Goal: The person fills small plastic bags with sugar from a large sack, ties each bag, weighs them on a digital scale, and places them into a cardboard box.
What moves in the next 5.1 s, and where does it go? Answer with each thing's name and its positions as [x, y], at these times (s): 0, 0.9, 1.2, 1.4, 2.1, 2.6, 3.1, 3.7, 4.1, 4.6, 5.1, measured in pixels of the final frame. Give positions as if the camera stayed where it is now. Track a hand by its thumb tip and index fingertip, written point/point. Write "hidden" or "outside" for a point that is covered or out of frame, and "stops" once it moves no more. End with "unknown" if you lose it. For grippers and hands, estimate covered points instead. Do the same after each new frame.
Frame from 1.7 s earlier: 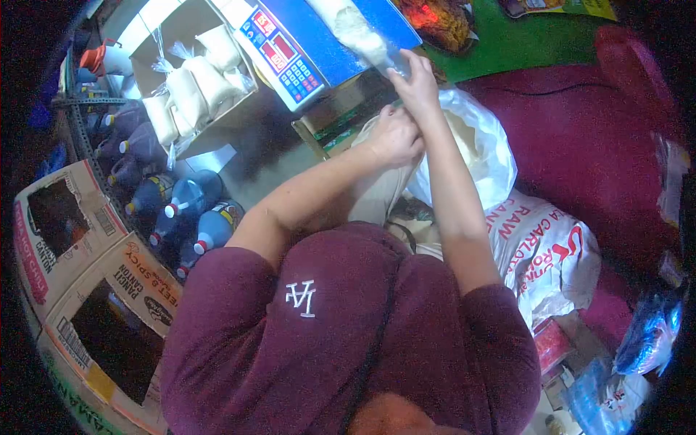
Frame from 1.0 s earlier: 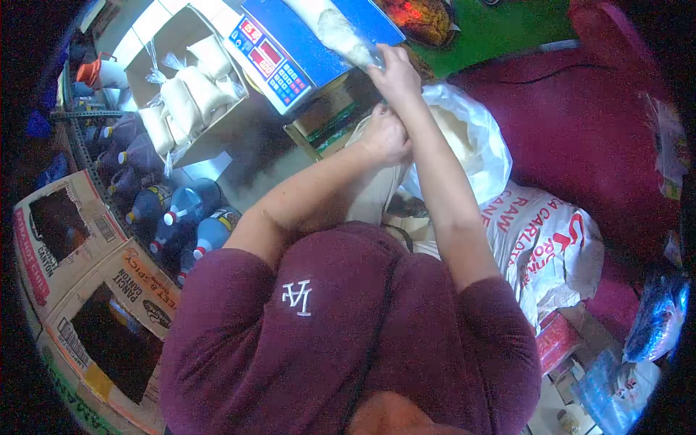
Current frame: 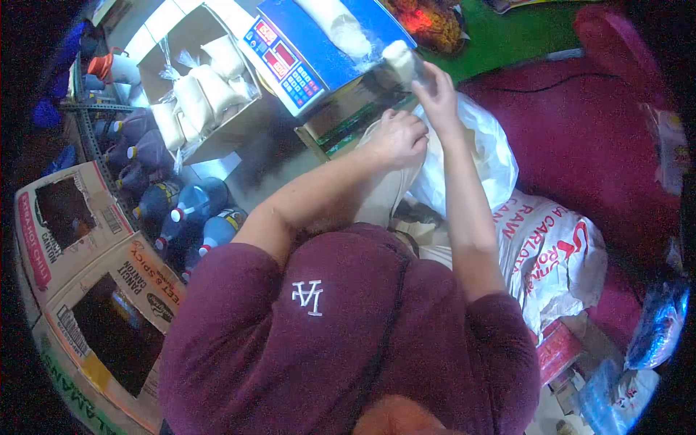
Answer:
clear plastic bag filled with sugar: [335, 22] [335, 22] [332, 15] [326, 4] [503, 254] [481, 275] [463, 298] [500, 277] [479, 267] [483, 255] [468, 235]
small clear plastic scoop: [406, 64] [464, 167] stops
left hand: [424, 142]/[422, 133] [400, 102]/[399, 77] [362, 49]/[362, 29] [357, 13]/[356, 6] [520, 214]/[521, 211] [504, 245]/[507, 242] [494, 249]/[495, 246] [522, 245]/[519, 245] [520, 237]/[528, 227] [483, 242]/[502, 214] [495, 199]/[493, 189]
right hand: [413, 85]/[426, 65] [478, 185]/[501, 175] [501, 239]/[519, 237] [502, 245]/[518, 245] [498, 268]/[521, 259] [488, 272]/[491, 271] [482, 288]/[484, 289] [481, 265]/[516, 261] [494, 233]/[494, 220] [501, 226]/[502, 218] [520, 195]/[516, 196]

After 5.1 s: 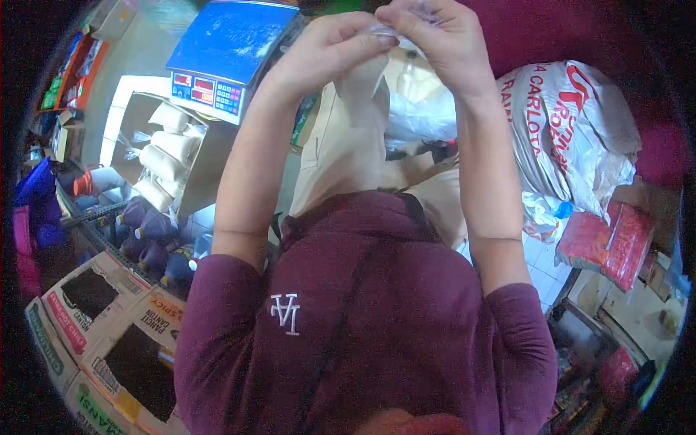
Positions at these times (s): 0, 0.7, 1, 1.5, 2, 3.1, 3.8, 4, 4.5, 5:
clear plastic bag filled with sugar: [361, 80] [356, 78] [353, 86] [355, 90] [347, 87] [332, 75] [348, 80] [354, 75] stops
left hand: [386, 40]/[391, 41] [356, 33]/[358, 43] [358, 49]/[358, 53] [362, 53]/[368, 49] [371, 49]/[382, 36] [373, 49]/[372, 17] [371, 45]/[377, 40] [372, 45]/[376, 43] [383, 41]/[384, 36] [378, 43]/[379, 37]
right hand: [390, 10]/[392, 15] [329, 110]/[351, 48] [326, 111]/[352, 55] [330, 110]/[358, 65] [361, 15]/[357, 2] outside [397, 9]/[397, 7] [410, 18]/[409, 14] [417, 6]/[415, 2] outside

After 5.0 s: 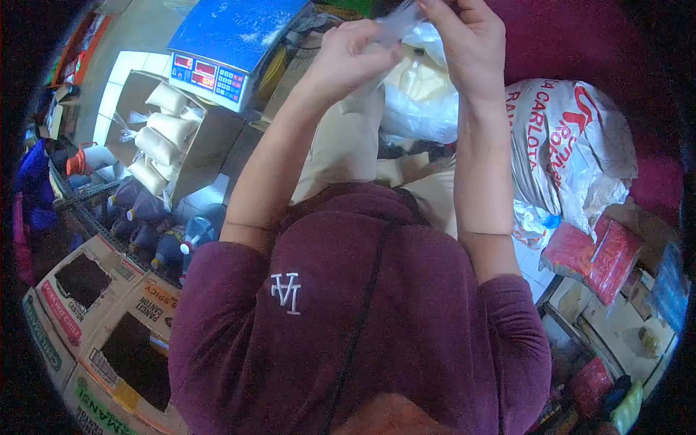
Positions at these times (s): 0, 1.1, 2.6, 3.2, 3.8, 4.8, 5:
clear plastic bag filled with sugar: [368, 87] [395, 49] [400, 71] [392, 35] [380, 48] [335, 79] [353, 123]
left hand: [394, 52]/[395, 44] outside [420, 50]/[420, 39] outside outside [379, 111]/[390, 104] [378, 99]/[382, 90]
right hand: outside [415, 103]/[437, 56] [443, 15]/[432, 8] [457, 47]/[409, 40] [409, 115]/[446, 58] [402, 111]/[383, 142] [423, 116]/[419, 107]

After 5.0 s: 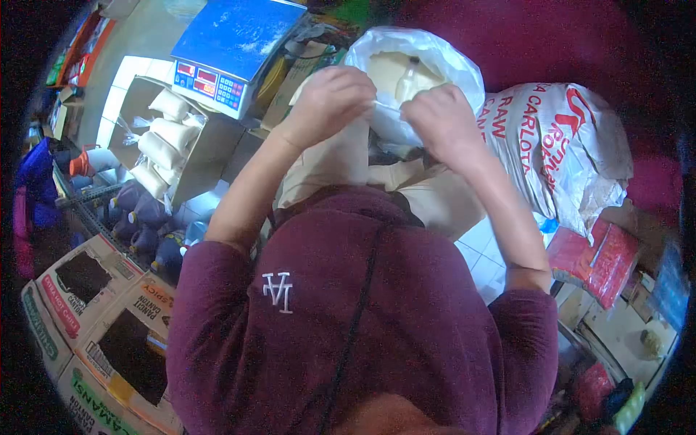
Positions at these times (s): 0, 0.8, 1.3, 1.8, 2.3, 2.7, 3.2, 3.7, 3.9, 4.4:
clear plastic bag filled with sugar: [343, 128] [548, 189] [346, 115] [334, 115] [339, 117] [338, 117] [337, 106] stops
left hand: [366, 105]/[370, 96] [543, 119]/[542, 115] [352, 84]/[357, 74] [321, 68]/[330, 65] [328, 63]/[334, 55] [329, 61]/[336, 56] [336, 71]/[336, 65] [345, 77]/[344, 71] [344, 72]/[343, 68] [344, 70]/[347, 72]
right hand: [409, 120]/[406, 112] [484, 83]/[490, 70] [374, 85]/[373, 83] [330, 86]/[335, 75] [336, 73]/[344, 68] [336, 75]/[342, 66] [347, 67]/[353, 59] [357, 73]/[357, 66] [352, 74]/[355, 64] [354, 85]/[363, 78]

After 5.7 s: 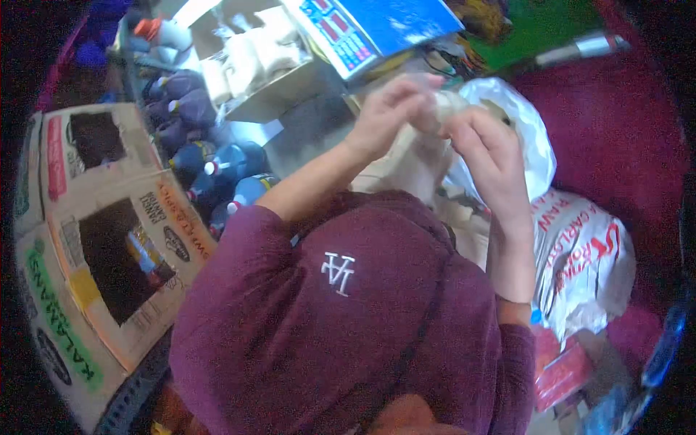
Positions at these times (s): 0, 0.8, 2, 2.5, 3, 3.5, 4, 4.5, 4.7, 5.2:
clear plastic bag filled with sugar: [440, 114] [279, 48] [287, 33] hidden hidden hidden hidden hidden hidden hidden
empty clear plastic bag: hidden hidden hidden hidden hidden hidden hidden [602, 310] [601, 321] [532, 236]
left hand: [422, 99]/[430, 95] [237, 29]/[241, 26] [295, 50]/[293, 28] [373, 85]/[372, 66] [458, 132]/[467, 110] [471, 136]/[481, 118] [488, 146]/[501, 132] [522, 153]/[531, 143] [522, 159]/[531, 149] [552, 235]/[558, 227]
right hand: [457, 126]/[451, 137] [474, 161]/[471, 163] [461, 171]/[462, 171] [523, 123]/[519, 124] [478, 49]/[482, 52] [539, 153]/[535, 143] [581, 291]/[580, 293] [603, 305]/[607, 304] [603, 319]/[607, 320] [489, 251]/[494, 247]

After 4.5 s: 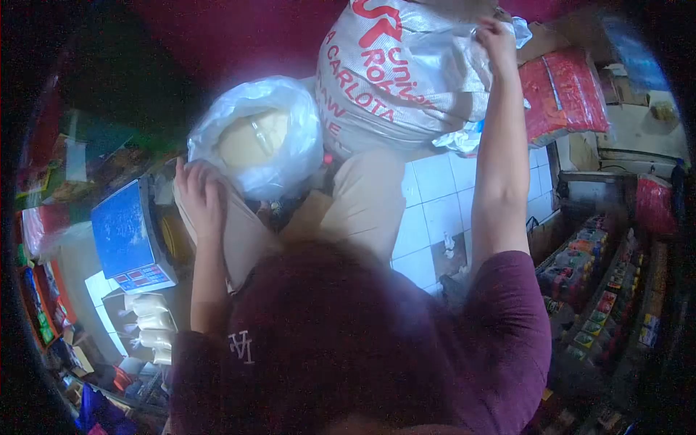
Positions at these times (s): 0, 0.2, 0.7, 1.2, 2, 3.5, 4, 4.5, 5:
empty clear plastic bag: [483, 33] [492, 40] [295, 179] [295, 187] [287, 199] [186, 96] [189, 101] [187, 104] [180, 105]
left hand: [209, 180]/[201, 165] [212, 183]/[206, 167] [282, 164]/[290, 137] [283, 217]/[301, 194] [285, 189]/[280, 184] [168, 107]/[170, 97] [170, 108]/[175, 98] [169, 111]/[173, 99] [163, 113]/[169, 103]
right hand: [474, 29]/[476, 22] [489, 36]/[495, 29] [312, 229]/[309, 221] [309, 166]/[299, 155] [291, 204]/[301, 199] [255, 128]/[251, 127] [282, 142]/[284, 142] [269, 147]/[273, 137] [267, 141]/[279, 128]

